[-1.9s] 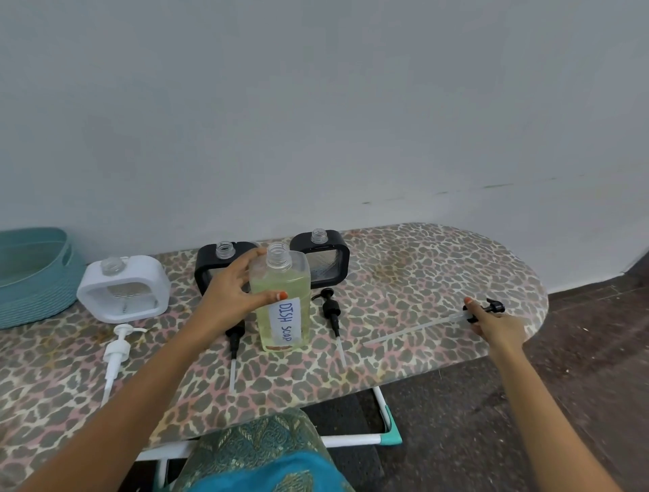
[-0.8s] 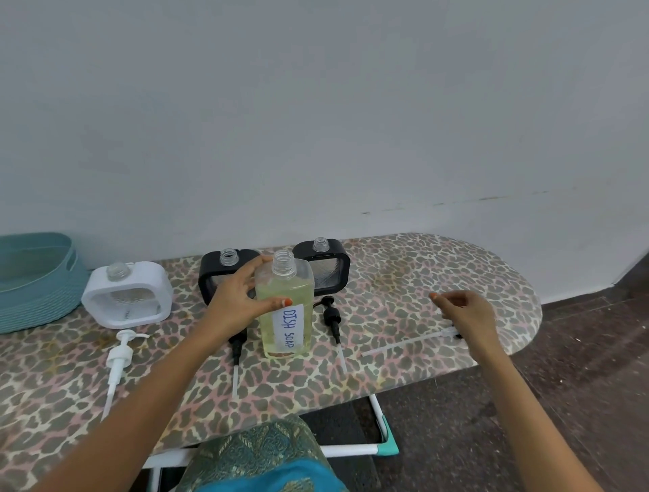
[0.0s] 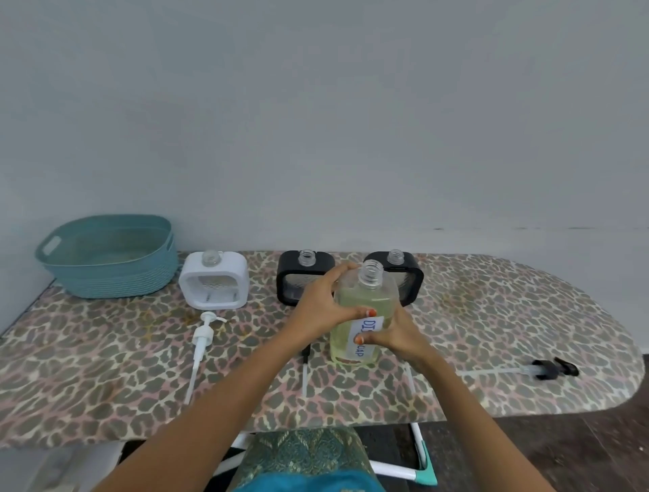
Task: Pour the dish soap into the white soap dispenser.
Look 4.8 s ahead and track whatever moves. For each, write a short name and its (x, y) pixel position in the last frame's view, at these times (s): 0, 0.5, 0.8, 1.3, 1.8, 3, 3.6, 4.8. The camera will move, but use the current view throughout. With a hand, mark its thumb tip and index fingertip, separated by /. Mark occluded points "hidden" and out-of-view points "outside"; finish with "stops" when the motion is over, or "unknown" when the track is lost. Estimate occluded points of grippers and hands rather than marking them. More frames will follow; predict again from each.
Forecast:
clear dish soap bottle: (363, 314) (366, 315) (367, 314) (370, 314) (369, 315) (310, 298) (282, 307) (295, 292)
white soap dispenser: (214, 280) (214, 280) (214, 280) (218, 280) (212, 270) (195, 350) (199, 373) (209, 364)
left hand: (374, 312)/(364, 267) (346, 293)/(329, 252) (245, 264)/(240, 248) (217, 290)/(204, 258) (212, 277)/(193, 253) (194, 349)/(181, 312) (193, 369)/(201, 329) (208, 358)/(208, 322)
right hand: (353, 341)/(361, 294) (352, 336)/(358, 302) (353, 336)/(356, 307) (356, 341)/(360, 322) (356, 335)/(359, 310) (294, 326)/(319, 275) (269, 329)/(282, 278) (291, 313)/(291, 269)

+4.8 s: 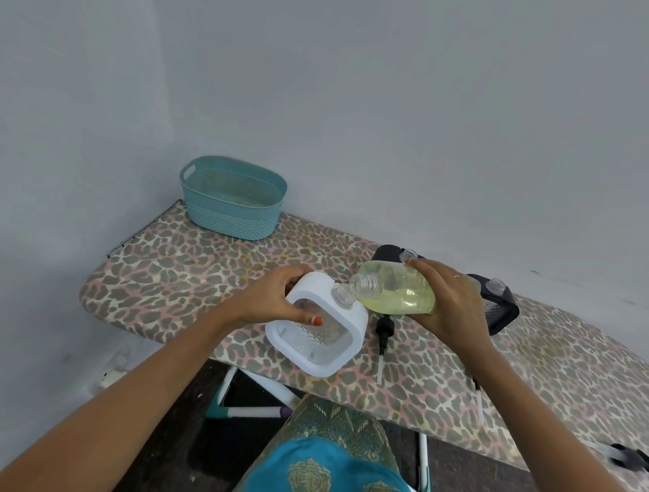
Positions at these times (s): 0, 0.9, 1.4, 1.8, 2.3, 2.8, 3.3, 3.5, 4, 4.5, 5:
clear dish soap bottle: (406, 288) (409, 286) (411, 284) (414, 283) (418, 282) (418, 281) stops
white soap dispenser: (317, 325) (320, 328) (322, 328) (324, 329) (328, 329) stops
left hand: (322, 320)/(326, 288) (327, 326)/(326, 291) (325, 327)/(323, 292) (324, 328)/(323, 292) (327, 328)/(327, 291) (331, 330)/(328, 291) (331, 332)/(327, 289) (328, 331)/(326, 289) (330, 331)/(327, 289) (332, 330)/(325, 287) (336, 334)/(323, 297)
right hand: (394, 306)/(410, 265) (401, 304)/(416, 261) (406, 304)/(420, 260) (408, 301)/(422, 258) (414, 301)/(425, 256) (415, 298)/(427, 254) stops

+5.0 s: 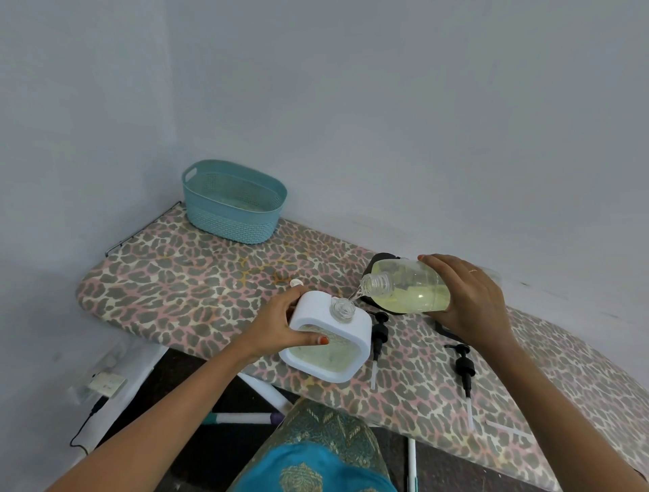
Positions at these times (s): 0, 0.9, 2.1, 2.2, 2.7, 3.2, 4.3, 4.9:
clear dish soap bottle: (417, 285) (417, 284) (419, 284) (419, 284) (420, 284) (421, 284) (417, 291) (414, 302)
right hand: (413, 307)/(426, 260) (415, 306)/(426, 258) (417, 303)/(429, 259) (417, 304)/(428, 259) (419, 304)/(429, 259) (422, 303)/(430, 257) (420, 308)/(425, 264) (412, 323)/(419, 274)

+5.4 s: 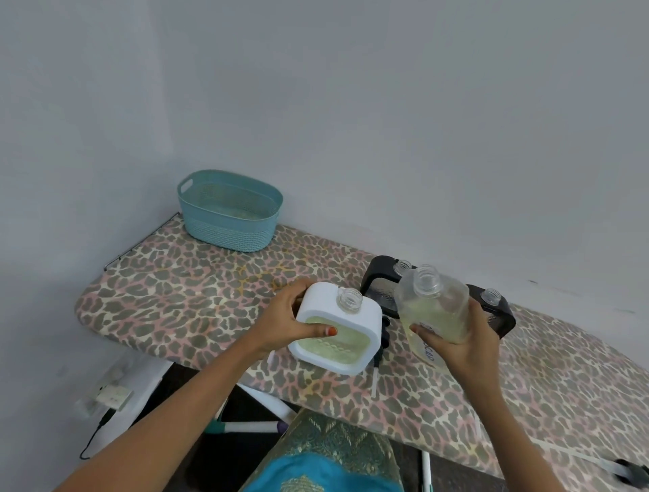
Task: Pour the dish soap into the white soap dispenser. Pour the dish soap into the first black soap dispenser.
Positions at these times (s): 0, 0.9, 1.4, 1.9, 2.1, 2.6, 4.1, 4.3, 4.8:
clear dish soap bottle: (433, 315) (454, 346) (455, 348) (455, 346) (455, 346) (452, 343) (453, 343) (453, 343) (458, 327)
white soap dispenser: (337, 329) (328, 254) (320, 253) (316, 257) stops
black soap dispenser: (383, 283) (383, 283) (383, 283) (383, 283) (383, 283) (383, 283) (431, 281) (418, 305) (389, 371)
left hand: (334, 332)/(328, 291) (324, 254)/(317, 227) (314, 255)/(312, 229) (311, 261)/(309, 233) (313, 260)/(309, 233) (336, 243)/(328, 211) (389, 282)/(372, 253) (375, 298)/(361, 262) (355, 336)/(352, 299)
right hand: (411, 326)/(444, 288) (433, 346)/(463, 332) (433, 348)/(464, 336) (434, 347)/(464, 333) (433, 348)/(462, 334) (433, 341)/(464, 329) (431, 341)/(463, 331) (433, 342)/(465, 333) (434, 337)/(471, 301)

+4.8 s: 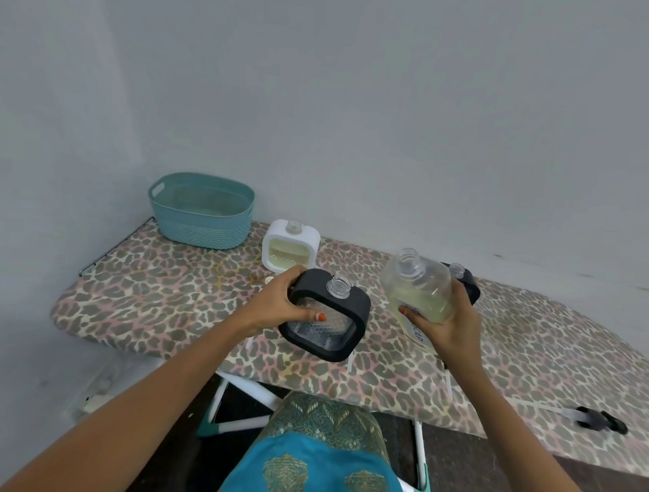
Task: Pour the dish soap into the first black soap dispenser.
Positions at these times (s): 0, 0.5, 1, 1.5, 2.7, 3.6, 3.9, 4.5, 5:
clear dish soap bottle: (421, 297) (404, 296) (404, 297) (400, 295) (406, 287) (411, 282) stops
black soap dispenser: (326, 315) (320, 335) (321, 340) stops
left hand: (326, 314)/(322, 281) (321, 330)/(324, 295) (321, 333)/(324, 302) stops
right hand: (400, 308)/(432, 273) (395, 318)/(411, 274) (395, 317)/(406, 274) (394, 309)/(401, 269) (401, 303)/(406, 260) (406, 300)/(411, 255) (407, 299)/(411, 254) stops

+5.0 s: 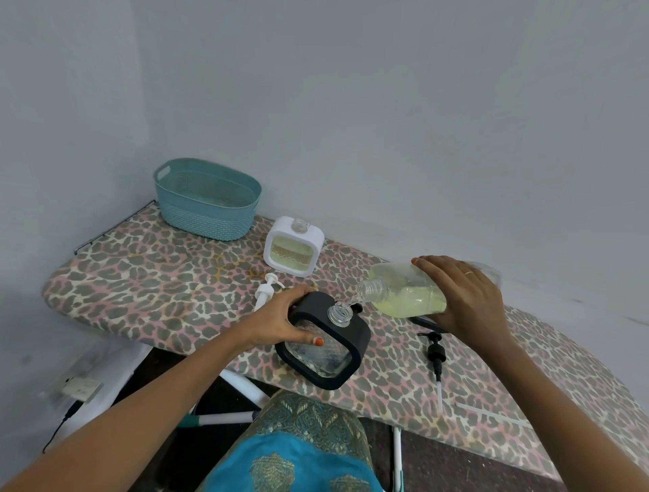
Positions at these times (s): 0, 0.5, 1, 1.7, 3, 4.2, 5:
right hand: (413, 305)/(419, 262) (412, 302)/(420, 261) (412, 303)/(422, 260) (414, 303)/(426, 258) (421, 300)/(426, 257) (425, 298)/(427, 258) (433, 297)/(427, 259)

